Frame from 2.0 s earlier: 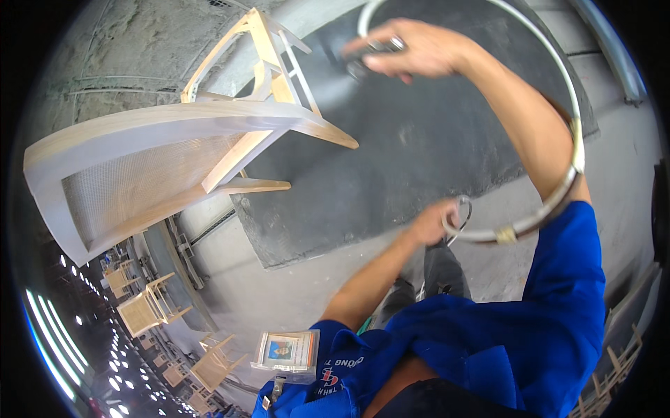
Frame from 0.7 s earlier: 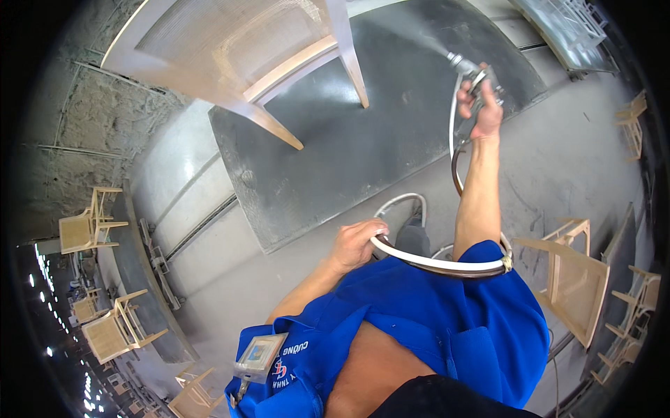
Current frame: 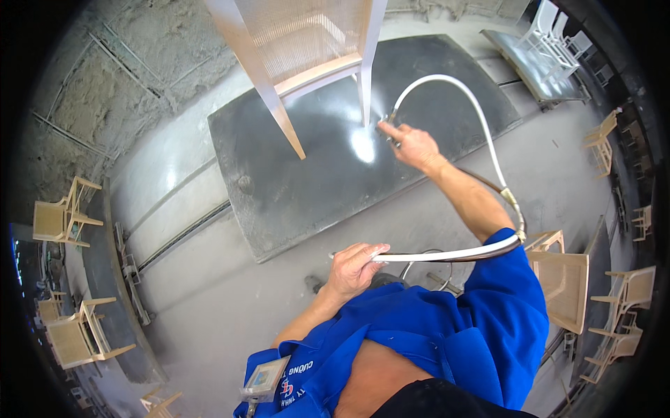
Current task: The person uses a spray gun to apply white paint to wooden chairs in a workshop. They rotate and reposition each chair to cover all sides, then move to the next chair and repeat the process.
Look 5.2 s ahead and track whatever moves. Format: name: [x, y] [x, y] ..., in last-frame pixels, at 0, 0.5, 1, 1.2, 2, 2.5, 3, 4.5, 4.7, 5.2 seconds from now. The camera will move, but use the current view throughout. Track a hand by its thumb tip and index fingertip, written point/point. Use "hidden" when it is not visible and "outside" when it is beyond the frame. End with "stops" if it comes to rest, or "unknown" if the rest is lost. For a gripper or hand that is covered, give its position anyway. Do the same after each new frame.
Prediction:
spray gun: [390, 130] [401, 120] [371, 141] [380, 115] [405, 71] [344, 133] [403, 116] [286, 146] [304, 171] [359, 145]
white and brown spray hose: [508, 243] [508, 348] [493, 384] [465, 405] [561, 229] [482, 161] [492, 243] [452, 318] [392, 279] [369, 250]
left hand: [386, 262]/[387, 245] [320, 302]/[320, 288] [292, 312]/[284, 300] [295, 311]/[288, 300] [411, 256]/[411, 244] [398, 269]/[392, 257] [377, 278]/[372, 267] [306, 293]/[313, 285] [269, 267]/[274, 243] [240, 58]/[238, 57]
right hand: [394, 145]/[380, 125] [414, 141]/[377, 115] [387, 161]/[351, 132] [395, 146]/[352, 111] [430, 89]/[396, 66] [356, 139]/[335, 139] [395, 120]/[396, 100] [290, 155]/[271, 140] [311, 179]/[296, 166] [364, 161]/[350, 135]

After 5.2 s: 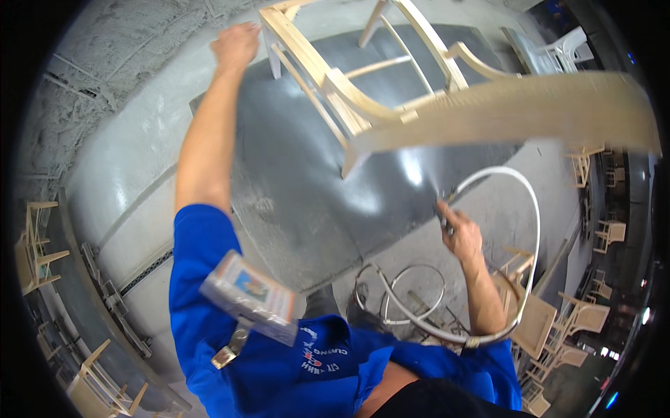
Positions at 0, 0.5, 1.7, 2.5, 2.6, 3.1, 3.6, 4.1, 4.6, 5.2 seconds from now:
spray gun: [446, 212] [455, 246] [599, 198] hidden hidden [626, 154] hidden [369, 141] [305, 190] [459, 192]
white and brown spray hose: [471, 341] [515, 347] [587, 297] [619, 271] [620, 271] [620, 295] [611, 325] [561, 290] [512, 292] [484, 301]
wooden cane-back chair: [403, 99] [409, 109] [375, 102] [447, 74] [449, 73] [431, 64] [420, 66] [419, 85] [400, 55] [444, 58]
left hand: [258, 29]/[251, 26] [286, 11]/[267, 13] [315, 219]/[322, 225] [450, 199]/[443, 191] [441, 210]/[435, 201] [429, 223]/[432, 213] [435, 222]/[436, 212] [449, 219]/[449, 214] [458, 213]/[457, 211] [399, 21]/outside
right hand: [447, 229]/[440, 200] [451, 258]/[451, 233] [594, 204]/[605, 206] unknown

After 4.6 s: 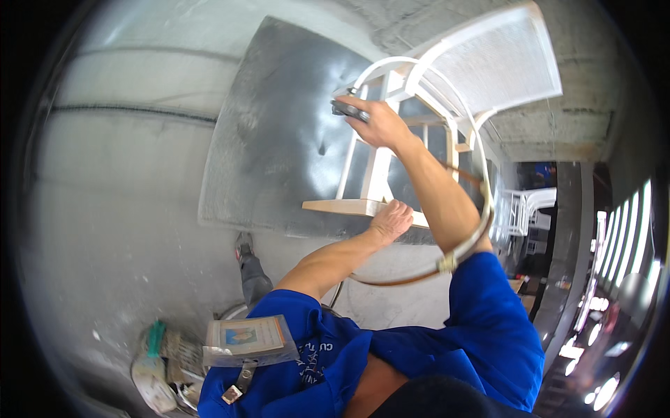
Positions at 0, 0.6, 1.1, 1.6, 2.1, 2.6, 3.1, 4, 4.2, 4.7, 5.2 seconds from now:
spray gun: [350, 109] [407, 210] [385, 139] [417, 179] [445, 184] [460, 160] [434, 263] [482, 278] [472, 263] [496, 187] [521, 251]
white and brown spray hose: [448, 263] [391, 311] [356, 237] [374, 259] [417, 291] [402, 253] [394, 348] [474, 338] [462, 332] [474, 272] [508, 309]
wooden cane-back chair: [424, 110] [436, 102] [398, 66] [406, 70] [431, 81] [456, 106] [460, 111] [460, 138] stops
left hand: [402, 220]/[402, 219] [452, 85]/[450, 67] [470, 46]/[466, 18] [470, 42]/[463, 16] [477, 53]/[460, 27] [469, 89]/[475, 74] [469, 94]/[474, 87] [425, 322]/[434, 312] [427, 330]/[424, 330] [449, 304]/[450, 300] [446, 311]/[448, 308]
right hand: [358, 120]/[348, 100] [407, 209]/[411, 203] [386, 138]/[384, 134] [419, 173]/[424, 171] [443, 184]/[454, 172] [455, 156]/[467, 156] [433, 260]/[440, 262] [483, 279]/[480, 270] [475, 262]/[470, 254] [496, 190]/[498, 180] [519, 250]/[522, 242]

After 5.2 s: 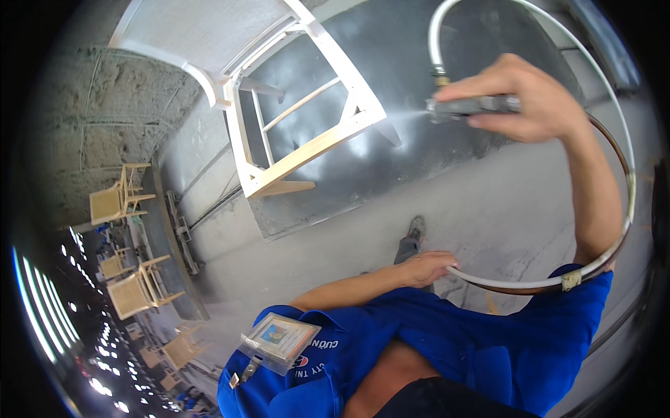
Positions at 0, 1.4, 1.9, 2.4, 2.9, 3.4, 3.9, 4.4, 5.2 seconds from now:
spray gun: [471, 106] [248, 43] [260, 80] [258, 76] [240, 93] [284, 79] [224, 117] [237, 279] [380, 246]
white and brown spray hose: [571, 280] [412, 219] [353, 322] [255, 247] [186, 304] [266, 208] [148, 378] [210, 383] [308, 323]
left hand: [446, 273]/[454, 266] [355, 285]/[357, 276] [315, 294]/[313, 289] [284, 306]/[283, 297] [260, 310]/[260, 303] [268, 288]/[266, 275] [254, 327]/[245, 323] [217, 309]/[207, 310] [239, 298]/[243, 296]
right hand: [466, 108]/[430, 86] [246, 56]/[243, 37] [256, 92]/[273, 84] [263, 83]/[257, 74] [242, 104]/[242, 88] [283, 86]/[282, 73] [216, 120]/[228, 112] [234, 281]/[239, 268] [377, 241]/[385, 240]

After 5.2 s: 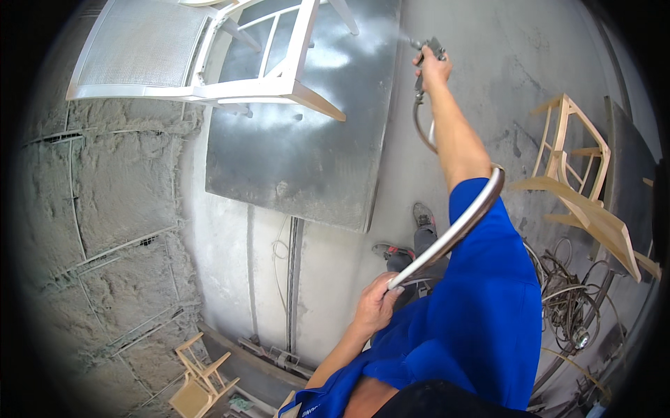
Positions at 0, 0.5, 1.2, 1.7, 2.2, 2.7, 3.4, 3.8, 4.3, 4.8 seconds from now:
spray gun: [429, 52] [440, 75] [393, 164] [360, 170] [267, 128] [139, 95] [191, 11] outside outside outside
white and brown spray hose: [495, 180] [561, 203] [422, 277] [337, 288] [296, 207] [213, 204] hidden hidden outside outside
left hand: [398, 288]/[399, 278] [421, 283]/[428, 271] [312, 291]/[315, 282] [253, 297]/[254, 291] [247, 271]/[247, 262] [227, 264]/[223, 255] [215, 190]/[208, 174] [252, 180]/[244, 159] [265, 192]/[255, 173] [287, 242]/[280, 228]
right hand: [421, 47]/[425, 47] [434, 80]/[427, 69] [388, 161]/[390, 160] [345, 161]/[361, 156] [259, 127]/[266, 122] [132, 105]/[138, 81] unknown

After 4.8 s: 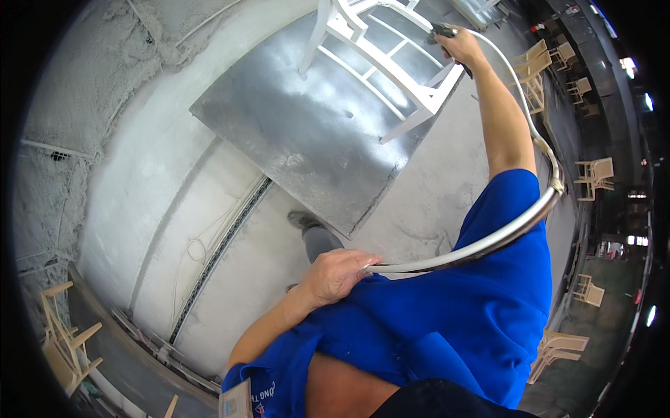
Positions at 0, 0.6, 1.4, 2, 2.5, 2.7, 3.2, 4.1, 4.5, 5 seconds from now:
spray gun: [444, 32] [403, 8] [460, 26] [370, 123] [162, 332] [163, 391] [184, 416] outside outside outside
white and brown spray hose: [556, 187] [494, 104] [583, 148] [507, 283] [238, 339] [173, 379] [170, 408] outside outside outside
wooden cane-back chair: [68, 340] [68, 340] [68, 340] [68, 340] [68, 340] [68, 340] [68, 340] [68, 340] [103, 297] [120, 354]
left hand: [365, 270]/[377, 256] [372, 212]/[378, 198] [377, 226]/[386, 210] [331, 355]/[332, 348] [250, 377]/[235, 371] outside [297, 412]/[301, 412] [175, 412]/[172, 405] [120, 380]/[121, 376] outside
right hand: [435, 37]/[434, 35] [397, 11]/[398, 6] [462, 28]/[466, 26] [365, 140]/[362, 130] [160, 344]/[150, 322] [167, 400]/[155, 386] [190, 416]/[179, 417] outside outside outside

